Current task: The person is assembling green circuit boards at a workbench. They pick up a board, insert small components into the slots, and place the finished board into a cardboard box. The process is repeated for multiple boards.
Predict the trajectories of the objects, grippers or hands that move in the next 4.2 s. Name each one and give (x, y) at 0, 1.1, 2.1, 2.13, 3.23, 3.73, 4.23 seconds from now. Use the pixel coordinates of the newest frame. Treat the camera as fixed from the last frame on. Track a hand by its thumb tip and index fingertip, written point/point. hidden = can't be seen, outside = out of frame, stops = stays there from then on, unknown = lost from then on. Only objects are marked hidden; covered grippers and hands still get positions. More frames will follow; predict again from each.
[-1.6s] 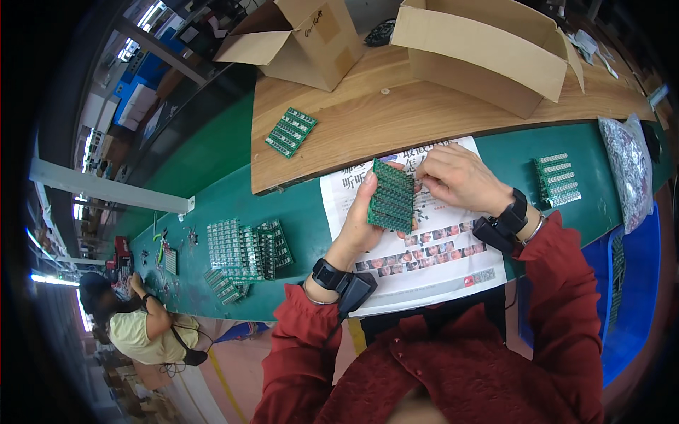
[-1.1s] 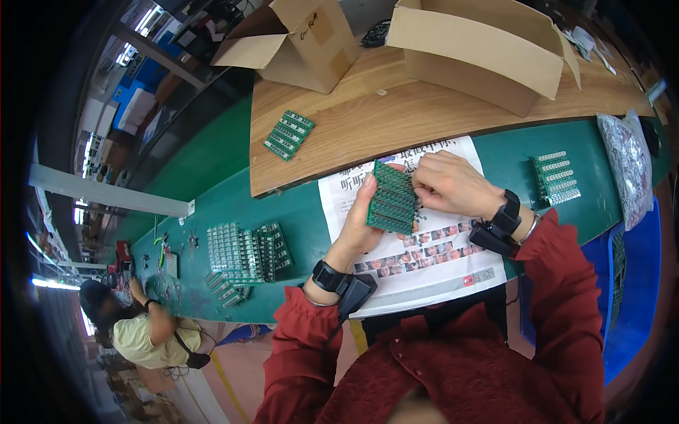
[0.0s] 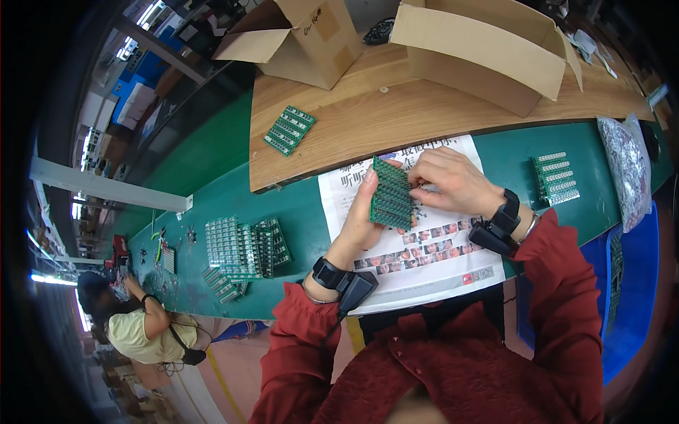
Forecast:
left hand: (365, 169)/(399, 165) (376, 172)/(404, 170) (357, 173)/(404, 182) (357, 173)/(405, 183) (369, 173)/(400, 170) stops
right hand: (418, 192)/(423, 183) (408, 184)/(412, 174) (399, 190)/(404, 180) (397, 191)/(403, 180) (403, 195)/(404, 190) (404, 197)/(408, 189) (408, 193)/(409, 186)

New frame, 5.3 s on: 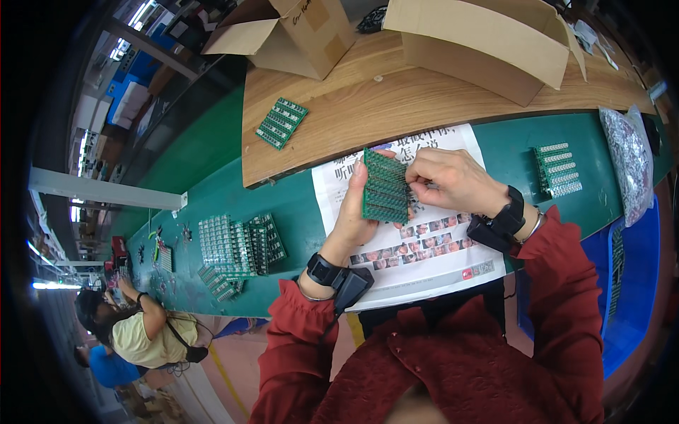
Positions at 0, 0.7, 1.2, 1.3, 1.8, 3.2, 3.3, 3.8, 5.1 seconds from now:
left hand: (352, 160)/(393, 156) (349, 160)/(392, 156) (353, 162)/(390, 155) (355, 162)/(391, 155) (360, 163)/(393, 156) (363, 164)/(393, 159) (362, 164)/(393, 159) (369, 165)/(399, 162) (358, 165)/(391, 157)
right hand: (416, 187)/(418, 182) (418, 190)/(418, 186) (413, 195)/(417, 187) (412, 196)/(417, 189) (410, 196)/(413, 189) (398, 192)/(401, 184) (397, 192)/(401, 184) (401, 192)/(407, 186) (392, 193)/(386, 185)

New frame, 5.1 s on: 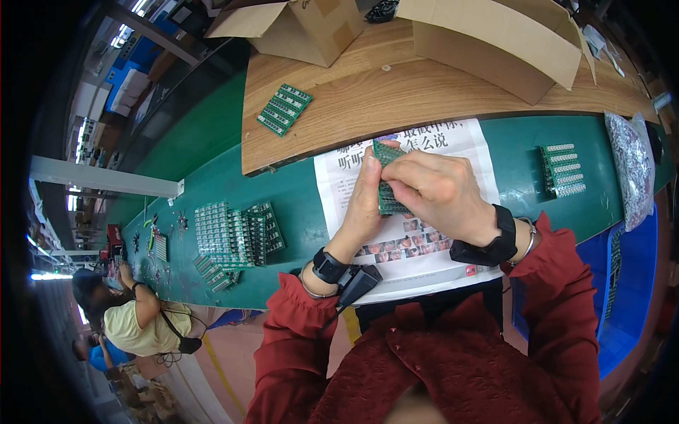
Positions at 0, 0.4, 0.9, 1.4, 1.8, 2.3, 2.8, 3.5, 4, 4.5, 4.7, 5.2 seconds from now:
green circuit board panel: (393, 179) (392, 178) (394, 177) (390, 173) (388, 170) (384, 171) stops
left hand: (364, 154)/(397, 148) (366, 153)/(396, 148) (367, 154)/(396, 144) (354, 151)/(390, 134) (351, 147)/(387, 133) (350, 150)/(382, 134) (349, 148)/(386, 134) (351, 148)/(384, 133) (351, 147)/(385, 134) stops
right hand: (399, 184)/(393, 175) (405, 174)/(400, 166) (398, 190)/(391, 179) (399, 181)/(392, 170) (400, 178)/(392, 162) (395, 183)/(386, 174) (399, 179)/(386, 162) (401, 178)/(391, 163) (413, 181)/(400, 160) (423, 170)/(412, 151) (416, 178)/(402, 162) (412, 182)/(401, 165)

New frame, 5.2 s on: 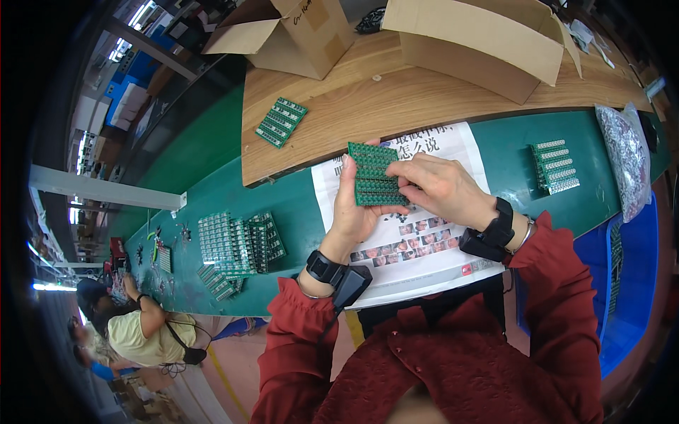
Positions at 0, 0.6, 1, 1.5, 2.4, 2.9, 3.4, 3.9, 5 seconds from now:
left hand: (340, 156)/(376, 141) (345, 156)/(377, 141) (343, 156)/(378, 141) (345, 155)/(377, 142) (353, 157)/(382, 144) (350, 156)/(380, 142) (355, 155)/(385, 142) (355, 157)/(381, 143) (360, 159)/(381, 144)
right hand: (406, 187)/(394, 171) (409, 188)/(406, 177) (416, 181)/(409, 167) (401, 189)/(392, 177) (400, 191)/(396, 183) (399, 184)/(391, 172) (398, 187)/(390, 178) (388, 191)/(368, 176) (393, 210)/(373, 202)

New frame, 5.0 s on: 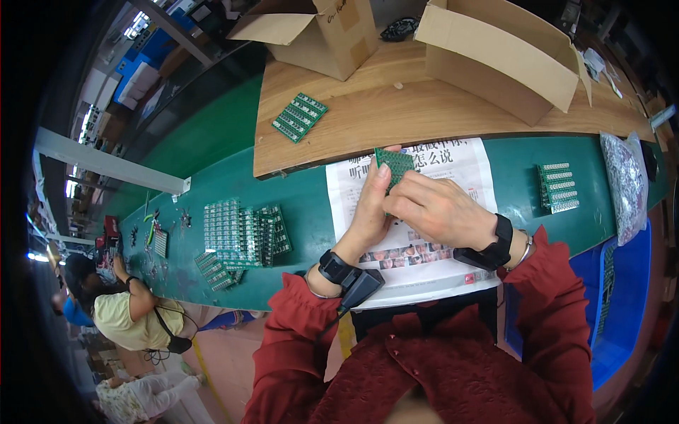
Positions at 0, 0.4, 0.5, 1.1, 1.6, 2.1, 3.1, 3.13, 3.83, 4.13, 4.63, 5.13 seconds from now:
left hand: (378, 162)/(398, 150) (365, 159)/(392, 147) (367, 160)/(393, 147) (372, 163)/(394, 148) (363, 158)/(390, 145) (365, 160)/(393, 147) (361, 159)/(390, 145) stops
right hand: (405, 214)/(389, 204) (407, 202)/(396, 181) (406, 203)/(394, 183) (404, 206)/(386, 190) (416, 202)/(404, 183) (414, 201)/(399, 187) (422, 200)/(407, 182) (422, 200)/(407, 182) (431, 204)/(417, 178) (424, 202)/(409, 184) (418, 208)/(407, 186) (413, 209)/(399, 188)

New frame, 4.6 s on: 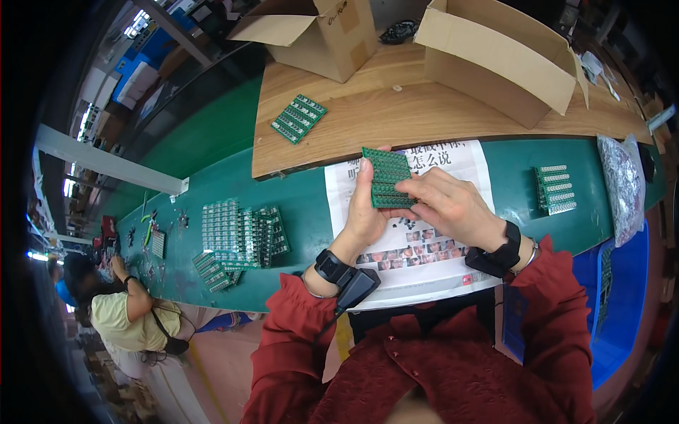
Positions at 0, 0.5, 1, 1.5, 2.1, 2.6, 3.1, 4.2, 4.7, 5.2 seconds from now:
green circuit board panel: (389, 179) (390, 177) (393, 179) (394, 177) (395, 175) (397, 176) (395, 175) (419, 149) (421, 151) (583, 178)
left hand: (358, 158)/(391, 150) (360, 157)/(387, 148) (365, 158)/(393, 149) (370, 160)/(394, 147) (371, 158)/(395, 149) (376, 160)/(395, 148) (374, 161)/(393, 149) (390, 170)/(395, 161) (384, 168)/(384, 155) (378, 167)/(382, 157)
right hand: (417, 209)/(405, 188) (412, 210)/(398, 190) (425, 204)/(414, 190) (414, 207)/(392, 195) (407, 208)/(387, 185) (411, 206)/(395, 195) (399, 206)/(381, 191) (443, 145)/(432, 133) (445, 159)/(435, 138) (591, 205)/(595, 188)

